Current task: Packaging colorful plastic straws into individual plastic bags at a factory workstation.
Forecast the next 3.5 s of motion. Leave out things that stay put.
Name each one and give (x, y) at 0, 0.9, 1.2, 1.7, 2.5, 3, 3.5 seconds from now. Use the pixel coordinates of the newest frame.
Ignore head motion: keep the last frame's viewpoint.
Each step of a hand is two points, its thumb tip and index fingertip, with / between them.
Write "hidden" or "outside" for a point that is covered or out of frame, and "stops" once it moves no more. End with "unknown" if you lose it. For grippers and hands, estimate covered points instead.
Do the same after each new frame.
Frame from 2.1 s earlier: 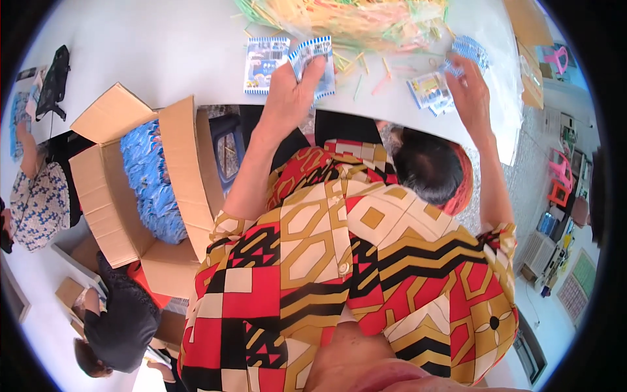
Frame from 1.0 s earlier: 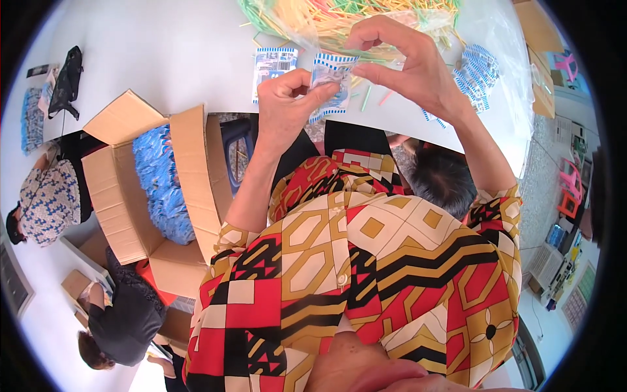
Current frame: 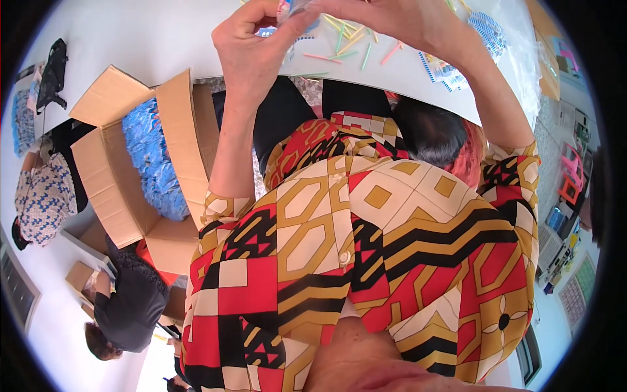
blue-striped plastic bag: (291, 10) (224, 7) (230, 10) outside outside outside outside
left hand: (306, 12)/(291, 23) (242, 19)/(229, 7) (254, 16)/(247, 11) (273, 11)/(267, 4) (344, 6)/outside outside outside
right hand: (325, 3)/outside (328, 72)/(319, 54) (322, 74)/(316, 59) (373, 44)/(374, 39) unknown

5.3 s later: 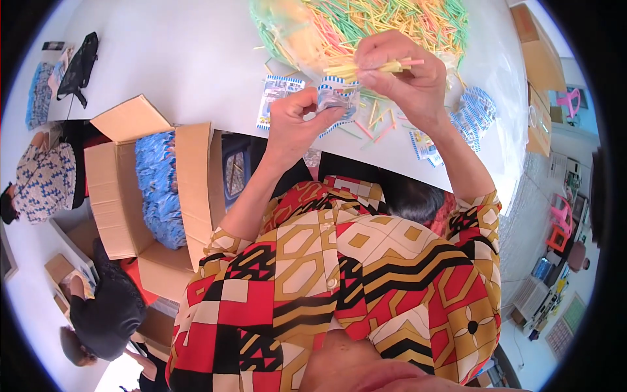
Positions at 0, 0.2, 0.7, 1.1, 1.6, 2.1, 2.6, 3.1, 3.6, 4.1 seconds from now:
blue-striped plastic bag: (338, 99) (330, 102) (329, 96) (327, 93) (324, 86) (320, 77) (344, 86) (437, 140) (444, 149) (453, 146)
bunch of yellow and pink straws: (377, 68) (357, 81) (355, 76) (340, 68) (320, 98) (316, 90) (362, 98) (443, 146) (450, 153) hidden
stack of filled blue-striped bags: (463, 122) (463, 122) (463, 122) (463, 122) (463, 122) (463, 122) (463, 122) (463, 122) (463, 122) (481, 129)
left hand: (338, 113)/(336, 106) (330, 113)/(330, 106) (324, 107)/(321, 102) (325, 102)/(326, 93) (310, 85)/(322, 86) (296, 78)/(315, 72) (346, 84)/(354, 86) (426, 147)/(429, 127) (445, 149)/(448, 125) (462, 145)/(464, 122)
right hand: (364, 75)/(363, 61) (351, 92)/(348, 80) (346, 87)/(343, 78) (340, 76)/(331, 64) (332, 81)/(310, 59) (344, 73)/(340, 65) (387, 91)/(386, 82) (449, 140)/(449, 133) (468, 152)/(481, 143) (472, 145)/(481, 138)

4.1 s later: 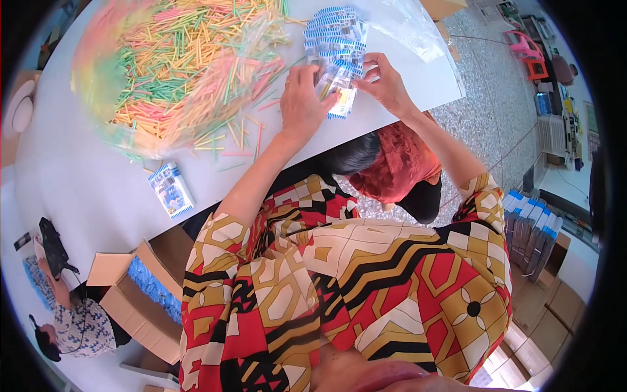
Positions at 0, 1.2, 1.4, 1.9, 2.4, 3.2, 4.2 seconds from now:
blue-striped plastic bag: (339, 95) (337, 111) (337, 111) (337, 111) (337, 111) (327, 92) hidden
stack of filled blue-striped bags: (339, 61) (351, 62) (348, 72) (340, 71) (340, 57) (349, 48) (76, 198)
left hand: (335, 97)/(314, 69) (318, 33)/(333, 42) (313, 53)/(324, 54) (307, 58)/(312, 71) (321, 78)/(290, 60) (327, 95)/(305, 76) (74, 247)/(56, 236)
right hand: (353, 83)/(363, 60) (346, 87)/(360, 57) (343, 98)/(354, 65) (325, 98)/(323, 82) (326, 84)/(325, 74) (331, 73)/(332, 54) (84, 223)/(75, 205)

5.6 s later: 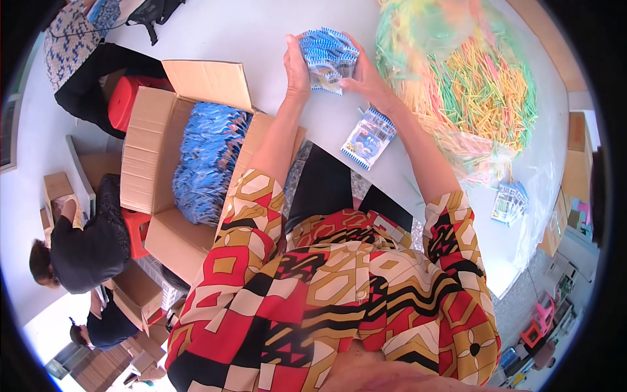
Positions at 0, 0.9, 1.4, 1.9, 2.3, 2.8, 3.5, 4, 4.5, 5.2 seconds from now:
stack of filled blue-striped bags: (327, 59) (324, 66) (314, 62) (324, 65) (320, 64) (182, 111) (212, 131) (230, 121) (234, 115) (227, 118)
left hand: (282, 36)/(308, 35) (277, 42)/(313, 45) (268, 49)/(302, 48) (266, 61)/(287, 65) (264, 120)/(265, 81) (148, 181)/(128, 158) (189, 161)/(182, 140) (208, 140)/(205, 121) (216, 132)/(209, 115) (221, 134)/(208, 114)
right hand: (333, 85)/(343, 36) (312, 87)/(325, 54) (301, 92)/(307, 56) (295, 102)/(301, 72) (274, 119)/(277, 91) (161, 176)/(146, 144) (189, 142)/(171, 124) (259, 137)/(254, 125) (305, 137)/(300, 127) (354, 156)/(354, 145)

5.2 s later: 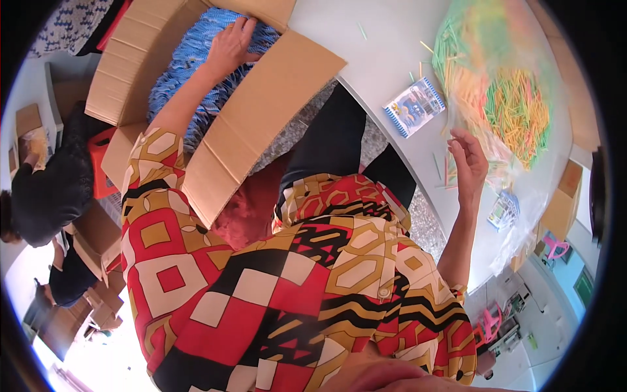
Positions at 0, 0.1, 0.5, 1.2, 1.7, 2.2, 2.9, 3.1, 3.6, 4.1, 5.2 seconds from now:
stack of filled blue-striped bags: (258, 37) (259, 38) (271, 35) stops
bunch of empty blue-striped bags: (413, 107) (413, 107) (413, 107) (413, 107) (434, 119) (451, 152) (453, 151) (451, 148) (448, 145) (445, 139) (448, 154)
left hand: (258, 52)/(255, 19) (256, 51)/(254, 19) (259, 46)/(266, 20) (315, 41)/(318, 3) (466, 140)/(481, 112) (495, 184)/(494, 184) (494, 180)/(492, 175) (492, 183)/(491, 176) (491, 185)/(493, 175) (488, 180)/(488, 169) (484, 189)/(483, 179)
right hand: (455, 145)/(454, 132) (455, 146)/(455, 132) (449, 134)/(451, 121) (449, 121)/(462, 107) (469, 145)/(475, 141) (499, 180)/(501, 175) (502, 181)/(505, 175) (501, 180)/(502, 180) (500, 181)/(500, 169) (496, 177)/(501, 175) (503, 212)/(516, 208)

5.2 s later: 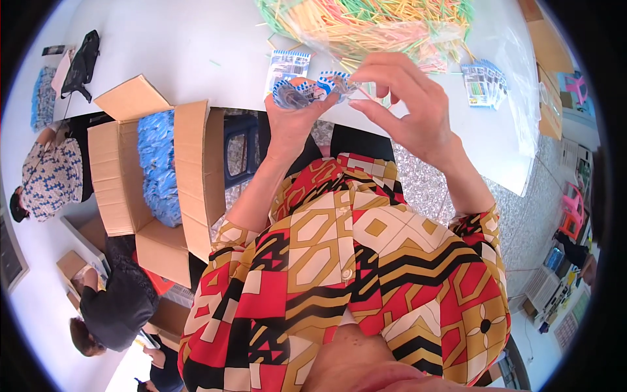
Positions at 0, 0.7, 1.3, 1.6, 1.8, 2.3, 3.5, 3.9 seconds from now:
bunch of empty blue-striped bags: (310, 91) (324, 91) (345, 90) (366, 93) (361, 83) (361, 64) (381, 49) (377, 66)
bunch of yellow and green straws: hidden hidden hidden hidden hidden (488, 12) outside (490, 46)
left hand: (332, 95)/(319, 88) (348, 90)/(338, 86) (362, 92)/(355, 93) (386, 102)/(384, 94) (383, 97)/(377, 76) (383, 73)/(355, 40) (402, 59)/(388, 36) (396, 74)/(383, 53)
right hand: (358, 101)/(359, 77) (370, 85)/(368, 75) (385, 99)/(387, 89) (410, 97)/(412, 89) (413, 99)/(411, 84) (487, 17)/(485, 6) outside (484, 40)/(476, 42)

